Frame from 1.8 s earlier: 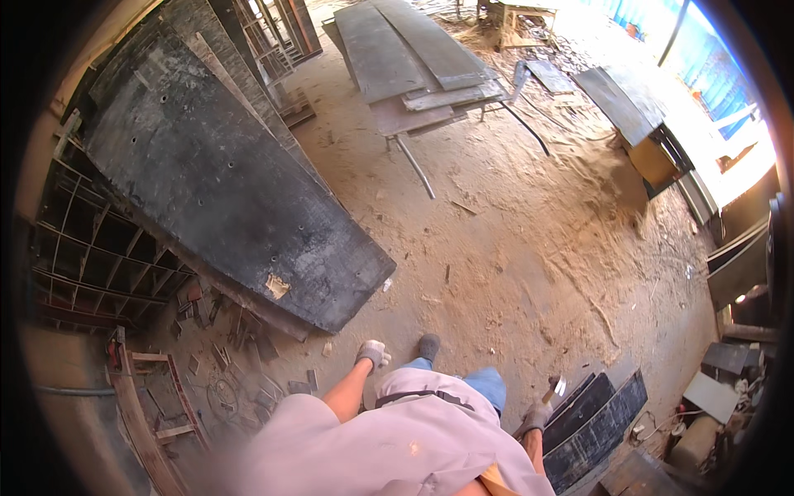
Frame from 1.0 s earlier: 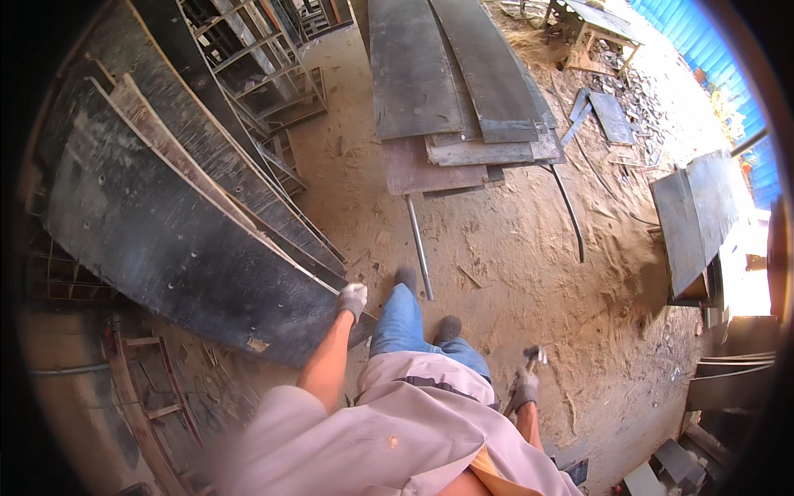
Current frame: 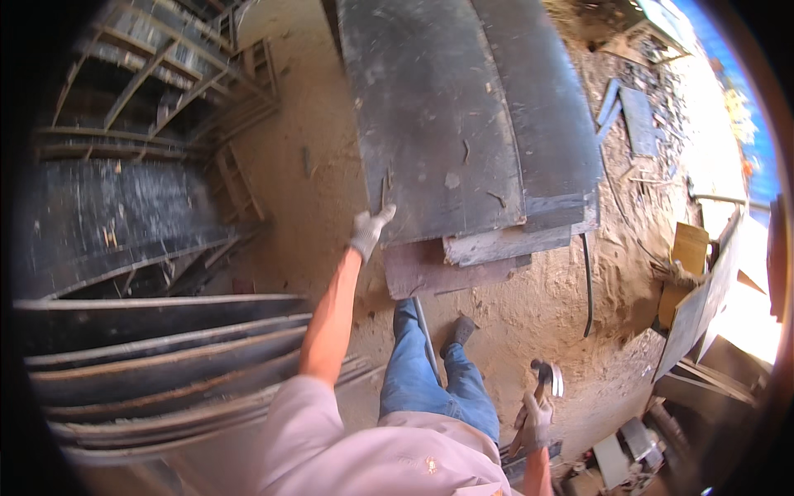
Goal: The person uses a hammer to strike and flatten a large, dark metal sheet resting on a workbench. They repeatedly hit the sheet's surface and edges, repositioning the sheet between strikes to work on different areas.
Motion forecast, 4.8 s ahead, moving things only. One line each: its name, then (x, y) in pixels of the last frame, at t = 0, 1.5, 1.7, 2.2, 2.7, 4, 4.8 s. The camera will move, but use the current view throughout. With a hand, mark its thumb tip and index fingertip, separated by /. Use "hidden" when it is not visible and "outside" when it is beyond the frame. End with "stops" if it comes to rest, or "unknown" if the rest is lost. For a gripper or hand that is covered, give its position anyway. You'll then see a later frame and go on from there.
claw hammer with wooden handle: (540, 391) hidden hidden (499, 443) (516, 452) outside outside
medium-width dark sheet: (431, 109) (594, 320) (578, 297) (564, 299) (555, 301) (512, 437) outside
left hand: (391, 206)/(381, 218) (623, 457)/(603, 455) (625, 433)/(617, 425) (587, 408)/(584, 399) (513, 428)/(505, 423) (500, 452)/(501, 450) outside
right hand: (530, 393)/(528, 404) (514, 404)/(496, 405) (512, 407)/(494, 407) (515, 421)/(499, 423) (539, 445)/(530, 441) outside outside

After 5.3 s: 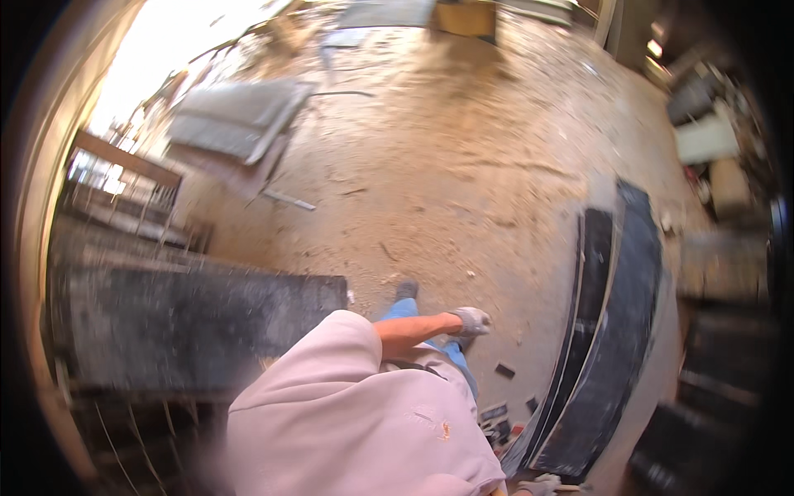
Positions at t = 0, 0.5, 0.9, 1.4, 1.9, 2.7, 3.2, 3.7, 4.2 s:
claw hammer with wooden handle: (556, 487) (526, 313) (464, 156) (330, 101) (303, 106) (250, 94) (271, 114) (354, 73) (404, 75)
narrow dark sheet: (226, 108) (226, 108) (226, 108) (226, 108) (226, 108) (209, 107) (222, 105) (256, 125) (293, 138)
left hand: (483, 332)/(483, 325) (358, 315)/(358, 317) (323, 238)/(327, 240) (280, 222)/(285, 225) (253, 174)/(257, 177) (259, 153)/(267, 161) (251, 116)/(251, 123) (279, 150)/(282, 151) (278, 183)/(298, 174)
right hand: (549, 422)/(547, 423) (485, 269)/(488, 273) (434, 179)/(441, 185) (322, 101)/(328, 105) (296, 101)/(302, 101) (245, 99)/(248, 99) (278, 110)/(277, 107) (351, 81)/(350, 80) (396, 85)/(395, 71)

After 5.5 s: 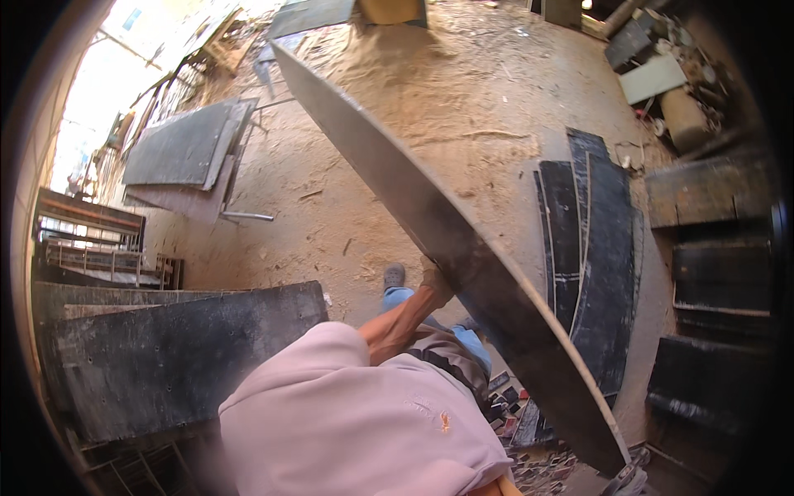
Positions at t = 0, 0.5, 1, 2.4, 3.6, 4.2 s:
claw hammer with wooden handle: (630, 474) (595, 487) outside (507, 302) (278, 100) (246, 97)
narrow dark sheet: (459, 254) (602, 322) (610, 375) (580, 251) hidden hidden
large wide dark sheet: (180, 149) (180, 149) (180, 149) (180, 149) (180, 149) (207, 145)
left hand: (429, 250)/(457, 246) (582, 270)/(575, 274) (602, 335)/(591, 337) (365, 355)/(370, 361) (237, 214)/(238, 215) (214, 187)/(216, 199)
right hand: (629, 428)/(633, 427) (590, 484)/(585, 490) outside (495, 305)/(499, 308) (270, 106)/(275, 108) (240, 103)/(243, 104)

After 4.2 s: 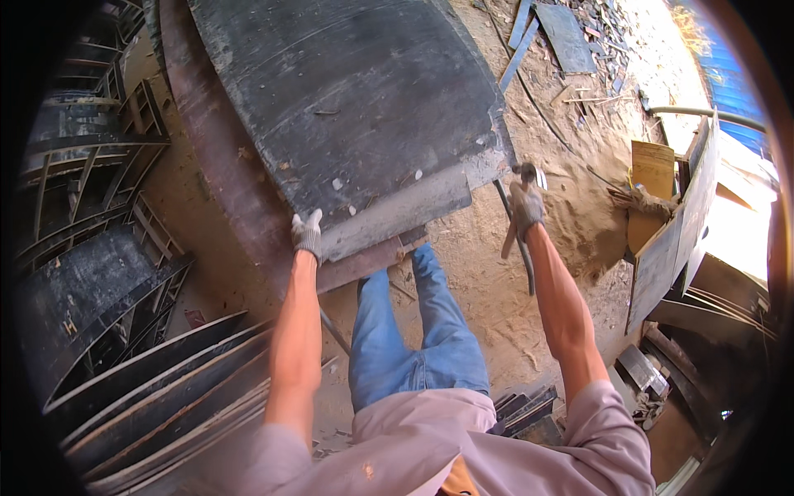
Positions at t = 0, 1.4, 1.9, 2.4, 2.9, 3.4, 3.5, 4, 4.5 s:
claw hammer with wooden handle: (522, 201) (559, 295) (478, 360) (437, 312) (421, 294) (397, 309) (402, 306) (373, 316) (369, 315)
large wide dark sheet: (360, 87) (362, 180) (412, 237) (431, 235) (419, 222) (400, 238) stops
left hand: (309, 214)/(292, 216) (358, 347)/(358, 341) (367, 313)/(379, 307) (361, 297)/(373, 287) (353, 277)/(367, 273) (362, 269)/(377, 281) (361, 269)/(377, 279) (363, 268)/(370, 281) (368, 268)/(366, 274)
right hand: (503, 179)/(503, 184) (552, 287)/(549, 282) (470, 362)/(472, 356) (430, 312)/(431, 317) (408, 295)/(407, 299) (392, 299)/(385, 305) (394, 297)/(387, 304) (363, 309)/(358, 314) (349, 311)/(353, 312)

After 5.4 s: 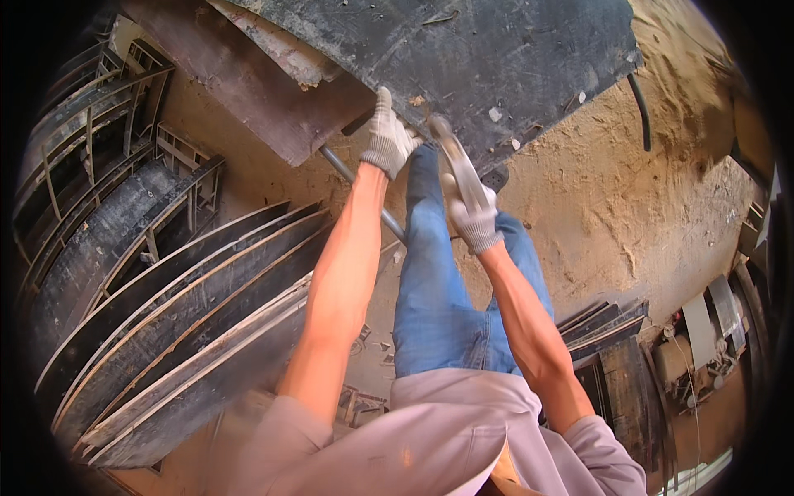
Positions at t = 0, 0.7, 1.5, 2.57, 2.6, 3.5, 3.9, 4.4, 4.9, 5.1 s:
claw hammer with wooden handle: (464, 176) (463, 157) (526, 213) (516, 232) (514, 225) (525, 198) (486, 179) (469, 198) (478, 216) (525, 259)
large wide dark sheet: (471, 50) (463, 48) (454, 54) hidden hidden (430, 53) outside outside outside outside
left hand: (380, 91)/(402, 108) (379, 95)/(402, 113) (417, 141)/(439, 153) unknown
right hand: (441, 185)/(450, 175) (444, 167)/(451, 164) (517, 223)/(524, 226) (496, 233)/(495, 241) (491, 229)/(490, 237) (516, 215)/(504, 215) (463, 188)/(475, 190) (444, 208)/(447, 211) (456, 246)/(466, 248) (503, 274)/(509, 273)

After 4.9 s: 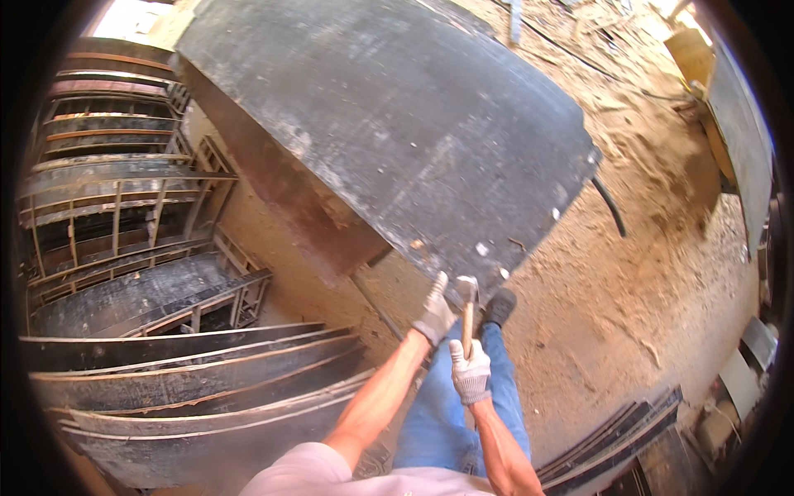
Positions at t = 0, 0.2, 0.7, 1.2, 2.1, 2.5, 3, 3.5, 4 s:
claw hammer with wooden handle: (468, 322) (499, 347) (486, 336) (504, 321) (474, 335) (529, 296) (479, 302) (472, 291) (530, 278)
large wide dark sheet: (403, 112) (406, 131) (431, 180) (434, 193) (434, 189) (428, 183) (432, 196) stops
left hand: (437, 274)/(463, 281) (435, 271)/(466, 274) (432, 272)/(456, 277) (430, 276)/(451, 279) (425, 275)/(444, 285) (444, 277)/(456, 279) (432, 278)/(461, 291) stops
right hand: (449, 347)/(460, 351) (480, 360)/(488, 361) (483, 357)/(488, 365) (494, 342)/(502, 350) (472, 348)/(483, 356) (510, 320)/(514, 321) (511, 289)/(508, 286) (509, 280)/(512, 277) (535, 275)/(542, 275)

